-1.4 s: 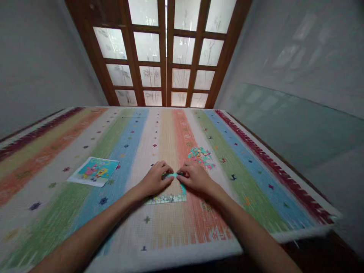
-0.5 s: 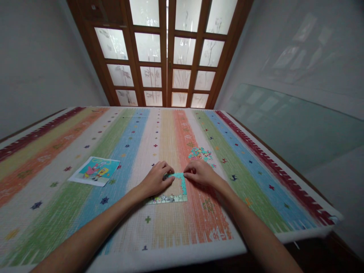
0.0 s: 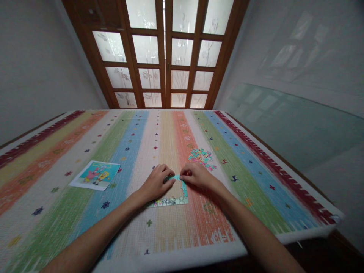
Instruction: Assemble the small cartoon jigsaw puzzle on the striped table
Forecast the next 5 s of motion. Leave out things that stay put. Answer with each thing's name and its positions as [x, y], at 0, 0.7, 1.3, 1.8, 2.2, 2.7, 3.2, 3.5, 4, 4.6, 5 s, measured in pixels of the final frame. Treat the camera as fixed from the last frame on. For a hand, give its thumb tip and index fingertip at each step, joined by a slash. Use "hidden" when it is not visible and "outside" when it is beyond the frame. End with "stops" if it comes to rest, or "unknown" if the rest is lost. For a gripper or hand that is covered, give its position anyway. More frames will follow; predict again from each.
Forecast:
left hand: [174, 180]/[174, 180] [152, 186]/[153, 181] [149, 207]/[152, 179] [148, 208]/[152, 180] [148, 209]/[152, 180] [148, 202]/[154, 176] [147, 203]/[154, 170] [148, 202]/[154, 170] [148, 205]/[153, 180] [149, 194]/[151, 189] [149, 194]/[151, 189]
right hand: [181, 177]/[180, 179] [182, 178]/[181, 178] [186, 193]/[181, 175] [190, 206]/[180, 179] [189, 204]/[180, 179] [189, 204]/[180, 178] [186, 203]/[179, 177] [187, 203]/[179, 178] [190, 202]/[180, 179] [185, 194]/[184, 185] [185, 193]/[188, 189]

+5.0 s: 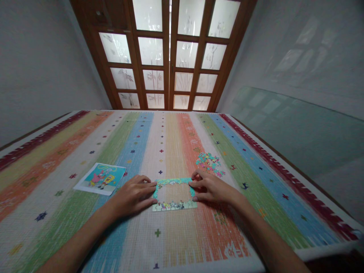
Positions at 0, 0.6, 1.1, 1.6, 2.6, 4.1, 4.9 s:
pile of loose puzzle pieces: [209, 162] [209, 162] [209, 162] [209, 162] [207, 160] [203, 160] [202, 160]
left hand: [156, 201]/[158, 196] [156, 201]/[159, 193] [152, 203]/[158, 188] [153, 204]/[159, 191] [149, 188]/[141, 195] stops
right hand: [193, 200]/[196, 196] [194, 202]/[187, 188] [197, 205]/[193, 187] [198, 204]/[195, 190] [211, 164]/[210, 155] [202, 167]/[200, 157] [197, 168]/[196, 158]

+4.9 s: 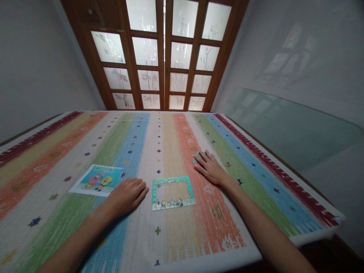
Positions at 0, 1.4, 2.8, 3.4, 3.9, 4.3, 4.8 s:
right hand: [195, 167]/[193, 157] [201, 163]/[203, 154] [202, 163]/[204, 154] [201, 162]/[205, 153] [201, 163]/[205, 153] [211, 162]/[213, 154] [214, 163]/[213, 156]

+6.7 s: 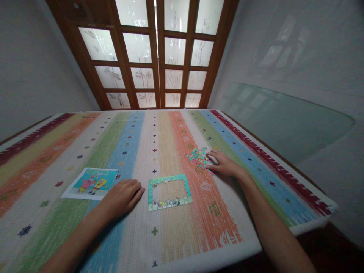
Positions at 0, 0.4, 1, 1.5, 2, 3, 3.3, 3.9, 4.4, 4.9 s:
small turquoise puzzle piece: hidden hidden hidden hidden hidden hidden hidden [207, 160] [173, 179] [166, 183]
left hand: [143, 190]/[138, 196] [144, 190]/[138, 196] [144, 190]/[139, 196] [143, 190]/[139, 195] [144, 190]/[139, 196] [145, 190]/[139, 196] [144, 189]/[139, 195] [144, 190]/[140, 195] [152, 191]/[150, 198] [159, 197]/[164, 192]
right hand: [206, 167]/[203, 157] [202, 165]/[198, 159] [200, 165]/[197, 162] [207, 158]/[201, 156] [216, 162]/[212, 164] [211, 166]/[214, 165] [211, 166]/[215, 164] [210, 162]/[208, 163] [177, 179]/[174, 180] [168, 183]/[168, 186]

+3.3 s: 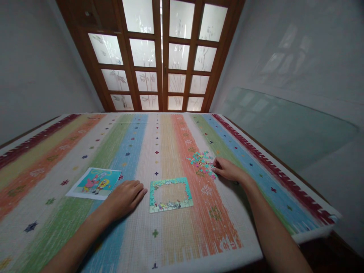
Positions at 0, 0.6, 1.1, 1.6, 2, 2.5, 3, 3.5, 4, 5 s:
small turquoise puzzle piece: hidden [209, 165] [175, 182] [167, 186] stops
left hand: [146, 191]/[141, 197] [146, 192]/[141, 197] [154, 193]/[151, 200] [160, 199]/[165, 195] [161, 206]/[168, 191] [163, 207]/[169, 188] [164, 209]/[169, 190] stops
right hand: [212, 170]/[216, 169] [211, 167]/[210, 167] [179, 182]/[175, 183] [169, 186]/[169, 189] [171, 187]/[170, 187] [175, 190]/[170, 190] [173, 194]/[171, 194] [172, 194]/[170, 193] [173, 193]/[169, 191] [172, 197]/[168, 194]

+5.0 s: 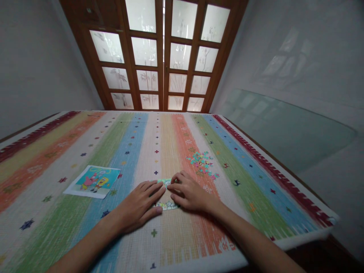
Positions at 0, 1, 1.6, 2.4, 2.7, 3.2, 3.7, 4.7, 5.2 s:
small turquoise puzzle piece: hidden [209, 172] [203, 170] [170, 186] stops
right hand: [171, 196]/[167, 193] [210, 175]/[212, 176] [205, 174]/[207, 172] [171, 185]/[172, 188] [172, 187]/[168, 185] [172, 189]/[167, 184] [172, 188]/[169, 185] [171, 190]/[169, 188] [174, 188]/[172, 189]

